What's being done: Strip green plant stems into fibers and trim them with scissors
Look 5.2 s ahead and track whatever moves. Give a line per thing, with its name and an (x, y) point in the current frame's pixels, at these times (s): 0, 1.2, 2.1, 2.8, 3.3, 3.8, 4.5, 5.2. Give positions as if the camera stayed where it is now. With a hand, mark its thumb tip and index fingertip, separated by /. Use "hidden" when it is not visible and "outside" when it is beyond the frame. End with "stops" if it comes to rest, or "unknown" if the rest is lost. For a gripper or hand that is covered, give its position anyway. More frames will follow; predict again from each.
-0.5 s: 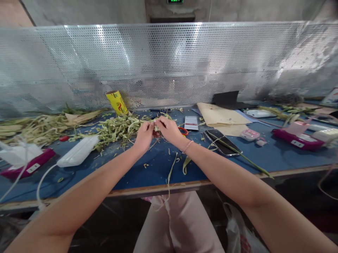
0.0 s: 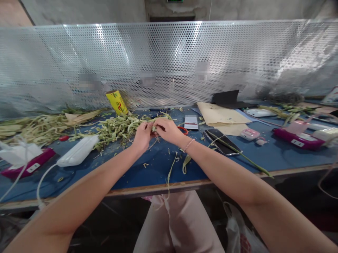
right hand: (159, 127)/(155, 131) (157, 121)/(159, 119) (156, 119)/(156, 124) (156, 118)/(157, 124) (156, 119)/(159, 124) (155, 120)/(157, 125) (154, 122)/(156, 127) (156, 119)/(157, 124)

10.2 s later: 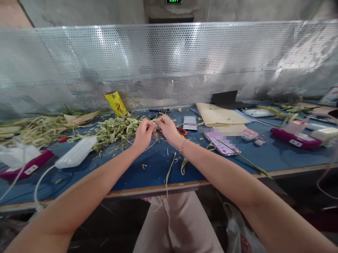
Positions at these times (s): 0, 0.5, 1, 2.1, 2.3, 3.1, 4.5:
right hand: (155, 120)/(159, 124) (148, 122)/(154, 124) (149, 126)/(149, 123) (155, 120)/(156, 123) (155, 121)/(157, 123) (154, 121)/(155, 124) (148, 128)/(153, 126)

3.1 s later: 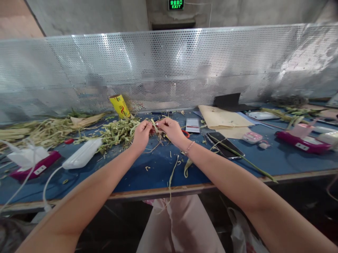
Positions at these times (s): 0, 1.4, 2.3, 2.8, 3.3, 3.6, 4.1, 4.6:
short frayed pale green plant strip: (155, 126) (155, 129) (153, 126) (158, 128) (160, 128) (161, 128) (171, 122) (167, 124)
left hand: (152, 123)/(152, 129) (153, 123)/(150, 132) (151, 121)/(149, 129) (159, 128)/(157, 135) (162, 130)/(155, 137) (163, 131)/(156, 139) (132, 124)/(132, 122) (133, 126)/(134, 129)
right hand: (157, 123)/(158, 126) (152, 131)/(156, 128) (153, 131)/(155, 132) (157, 125)/(160, 130) (160, 124)/(165, 130) (161, 124)/(165, 128) (177, 109)/(177, 114) (171, 112)/(169, 114)

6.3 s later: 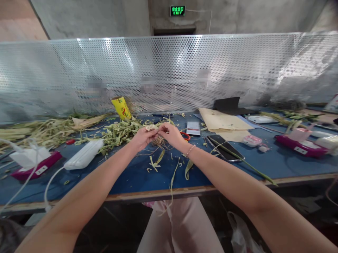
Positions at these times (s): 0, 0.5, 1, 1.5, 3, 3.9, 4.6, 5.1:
curled pale green plant strip: (150, 129) (151, 122) (148, 124) (154, 122) (154, 123) (153, 124) (158, 119) (153, 120)

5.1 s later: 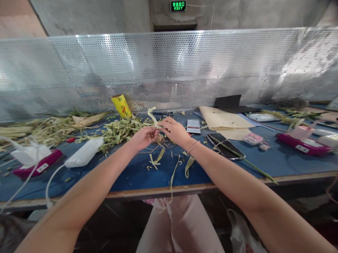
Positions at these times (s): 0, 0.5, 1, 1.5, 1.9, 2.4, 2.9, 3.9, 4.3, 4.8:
curled pale green plant strip: (153, 118) (160, 118) (159, 120) (154, 118) (158, 126) (158, 120) (155, 120) (157, 121) (159, 121) (155, 119)
right hand: (160, 128)/(156, 126) (160, 128)/(158, 130) (161, 129)/(161, 130) (161, 129)/(158, 130) (161, 129)/(159, 130) (160, 129)/(160, 129) (159, 129)/(157, 129) (161, 131)/(159, 133) stops

